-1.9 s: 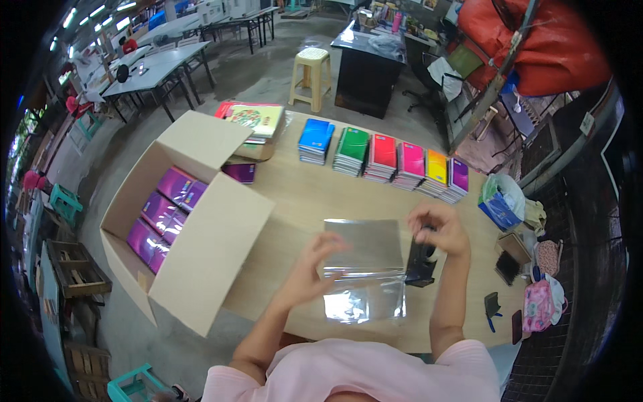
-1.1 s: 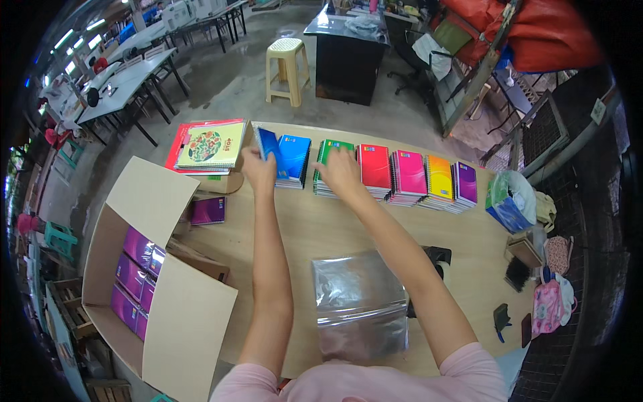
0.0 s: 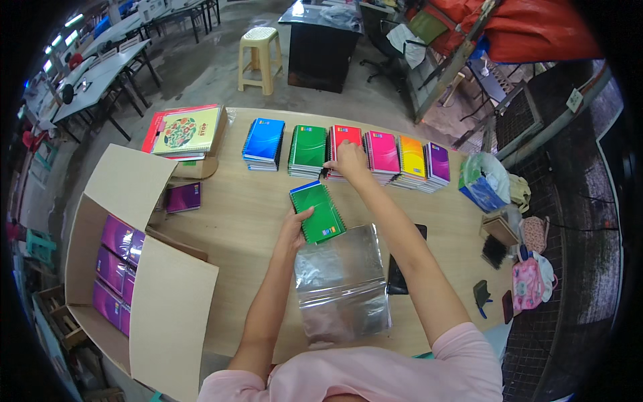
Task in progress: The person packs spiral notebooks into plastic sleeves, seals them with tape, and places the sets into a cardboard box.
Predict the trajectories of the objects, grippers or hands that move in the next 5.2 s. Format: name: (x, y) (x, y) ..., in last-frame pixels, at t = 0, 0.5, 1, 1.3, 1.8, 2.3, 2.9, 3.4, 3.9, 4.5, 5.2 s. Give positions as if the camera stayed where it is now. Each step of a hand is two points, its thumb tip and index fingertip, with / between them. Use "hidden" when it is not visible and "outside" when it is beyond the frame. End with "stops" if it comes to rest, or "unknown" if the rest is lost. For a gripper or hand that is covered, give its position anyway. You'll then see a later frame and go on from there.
bundle of spiral notebooks with blue cover: (315, 211) (324, 221) (331, 227) (327, 222) (324, 223) (330, 228) (339, 223) (341, 225) (349, 244) (342, 236) (353, 247)
green spiral notebook: (318, 213) (323, 227) hidden hidden hidden hidden hidden hidden hidden hidden hidden
red spiral notebook: (346, 143) (337, 200) (326, 220) (324, 215) (322, 217) hidden hidden hidden hidden hidden hidden
pink spiral notebook: (382, 152) (382, 152) (382, 150) (385, 151) (381, 149) (330, 224) (341, 221) (343, 224) hidden hidden hidden
yellow spiral notebook: (412, 157) (412, 157) (412, 157) (412, 157) (412, 157) (412, 157) (412, 152) (391, 201) (352, 243) (362, 239) hidden
pink spiral notebook: hidden hidden hidden hidden hidden (380, 153) (380, 153) (380, 153) (378, 152) (338, 232) (349, 243)
purple spiral notebook: (438, 162) (438, 162) (438, 162) (438, 162) (438, 162) (438, 162) (438, 162) (438, 162) (438, 162) (438, 162) (389, 229)
left hand: (313, 207)/(313, 199) (313, 205)/(325, 200) (316, 221)/(325, 218) (314, 215)/(321, 211) (314, 216)/(316, 207) (320, 219)/(323, 212) (334, 216)/(330, 207) (337, 216)/(334, 207) (343, 243)/(347, 235) (338, 236)/(337, 226) (341, 241)/(345, 236)
right hand: (335, 158)/(345, 148) (365, 194)/(348, 188) (385, 156)/(392, 150) (377, 176)/(387, 156) (387, 159)/(386, 153) (373, 197)/(376, 196) (414, 156)/(427, 152) (403, 198)/(399, 183) (371, 176)/(373, 161) (381, 224)/(381, 208) (399, 259)/(391, 243)

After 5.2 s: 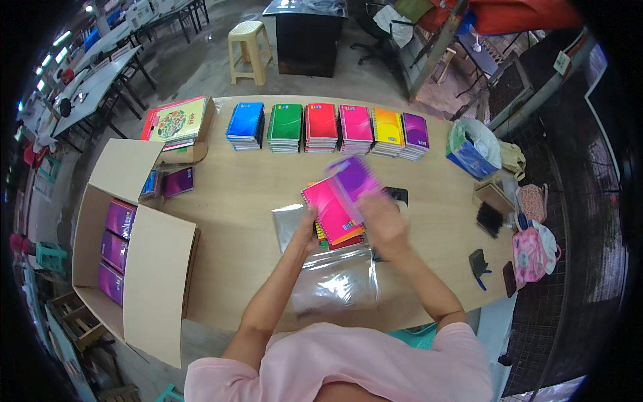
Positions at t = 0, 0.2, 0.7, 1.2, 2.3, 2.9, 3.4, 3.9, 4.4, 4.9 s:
bundle of spiral notebooks with blue cover: (334, 213) (334, 232) (362, 279) (324, 245) (319, 254) (322, 253) (320, 250) (314, 250) stops
purple spiral notebook: (356, 186) (333, 231) hidden hidden hidden hidden hidden hidden hidden hidden
clear plastic sleeve: (332, 263) (332, 263) (332, 263) (332, 263) (332, 263) (332, 263) (332, 263) (332, 263) (332, 263) (313, 264)
left hand: (319, 206)/(325, 203) (331, 235)/(335, 226) (334, 283)/(324, 250) (322, 276)/(308, 223) (320, 273)/(307, 242) (281, 277)/(275, 227) (282, 277)/(273, 226) (295, 297)/(297, 290) (293, 279)/(290, 277) (300, 292)/(301, 279)
right hand: (373, 218)/(361, 201) (347, 267)/(339, 251) (375, 284)/(356, 267) (320, 267)/(335, 228) (328, 251)/(333, 242) (302, 250)/(316, 232) (298, 251)/(310, 228) (323, 257)/(329, 246) (319, 298)/(324, 287) (322, 295)/(323, 287)

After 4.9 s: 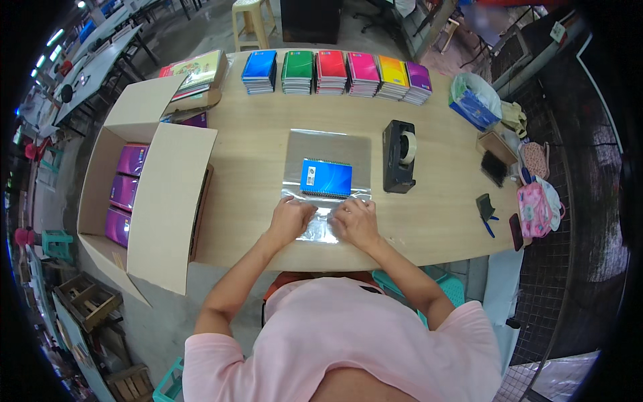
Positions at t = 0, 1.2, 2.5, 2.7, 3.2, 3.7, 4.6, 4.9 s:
clear plastic sleeve: (325, 193) (327, 188) (326, 193) (328, 187) (324, 182) stops
left hand: (313, 219)/(314, 205) (310, 245)/(295, 213) (282, 201)/(294, 188) (322, 217)/(325, 198) (345, 216)/(340, 187) (346, 221)/(342, 192) (345, 212)/(345, 183) (346, 210)/(346, 185)
right hand: (335, 222)/(336, 212) (356, 188)/(357, 183) (368, 218)/(367, 212) (375, 184)/(376, 185) (350, 156)/(352, 156) (329, 154)/(336, 157) (336, 154)/(334, 151) (337, 168)/(333, 166)

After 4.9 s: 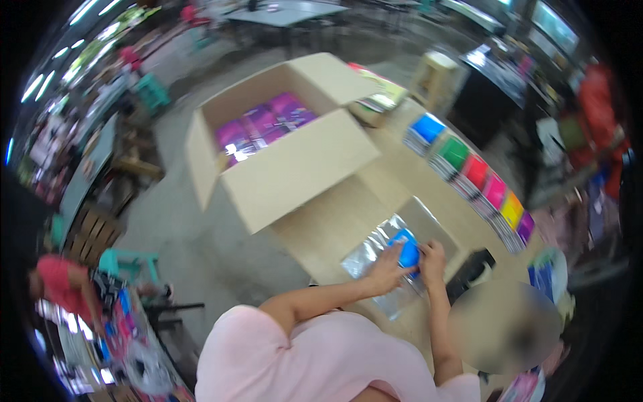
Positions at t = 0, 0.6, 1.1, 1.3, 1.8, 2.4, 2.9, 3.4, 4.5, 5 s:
bundle of spiral notebooks with blue cover: (405, 250) (405, 248) (408, 253) (409, 251) (409, 255) (405, 253) (406, 253) (415, 255) (407, 265) (406, 264)
clear plastic sleeve: (404, 251) (404, 250) (406, 255) (408, 253) (409, 256) (404, 254) (405, 254) (415, 255) (407, 265) (406, 264)
left hand: (401, 285)/(416, 268) (404, 276)/(407, 265) (382, 276)/(398, 266) (390, 259)/(406, 251) (392, 263)/(407, 251) (389, 262)/(405, 252) (378, 257)/(380, 238) (400, 289)/(393, 247) (373, 263)/(405, 274) (400, 282)/(405, 267)
right hand: (420, 251)/(419, 247) (415, 259)/(413, 253) (404, 272)/(412, 253) (402, 270)/(410, 255) (466, 297)/(463, 299) (417, 267)/(428, 263) (416, 277)/(445, 256) (400, 270)/(426, 252) (410, 268)/(415, 255) (405, 264)/(435, 231)

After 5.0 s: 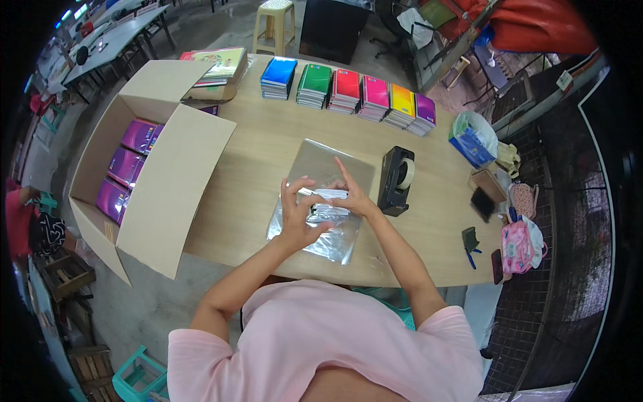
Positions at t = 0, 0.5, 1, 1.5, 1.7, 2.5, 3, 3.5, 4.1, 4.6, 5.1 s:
left hand: (334, 224)/(329, 208) (334, 207)/(319, 186) (331, 207)/(327, 202) (330, 206)/(324, 203) (332, 206)/(326, 205) (332, 212)/(325, 163) (305, 221)/(323, 207) (325, 239)/(320, 189) (325, 232)/(306, 212) (313, 238)/(332, 216) (315, 239)/(326, 208)
right hand: (329, 204)/(338, 158) (336, 189)/(342, 159) (353, 208)/(353, 203) (396, 213)/(394, 217) (363, 215)/(362, 213) (319, 235)/(328, 208) (351, 226)/(348, 197) (337, 231)/(341, 191) (343, 199)/(349, 185) (353, 204)/(348, 202) (351, 237)/(344, 227)

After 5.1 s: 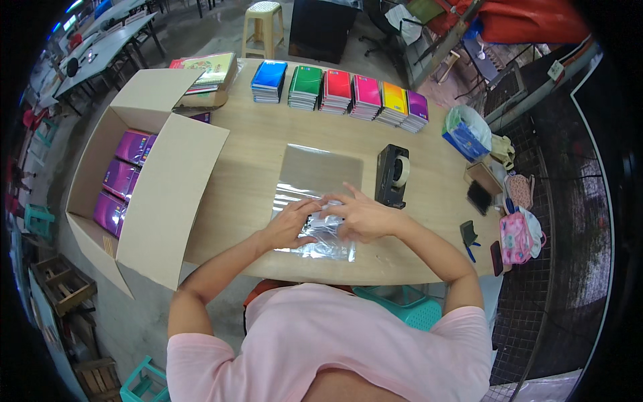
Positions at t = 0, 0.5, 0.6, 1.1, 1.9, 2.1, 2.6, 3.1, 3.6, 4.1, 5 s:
left hand: (313, 242)/(323, 210) (310, 240)/(333, 221) (309, 240)/(334, 222) (305, 238)/(336, 221) (313, 239)/(332, 225) (319, 222)/(318, 201) (329, 218)/(319, 212) (329, 216)/(327, 202) (328, 215)/(328, 207) (330, 213)/(329, 208) (331, 216)/(317, 190)
right hand: (350, 238)/(342, 228) (356, 211)/(350, 209) (354, 216)/(350, 214) (360, 216)/(349, 212) (320, 217)/(316, 204) (321, 212)/(325, 171) (331, 194)/(333, 182) (337, 222)/(333, 218) (400, 189)/(399, 192) (399, 208)/(398, 210) (334, 221)/(336, 237)

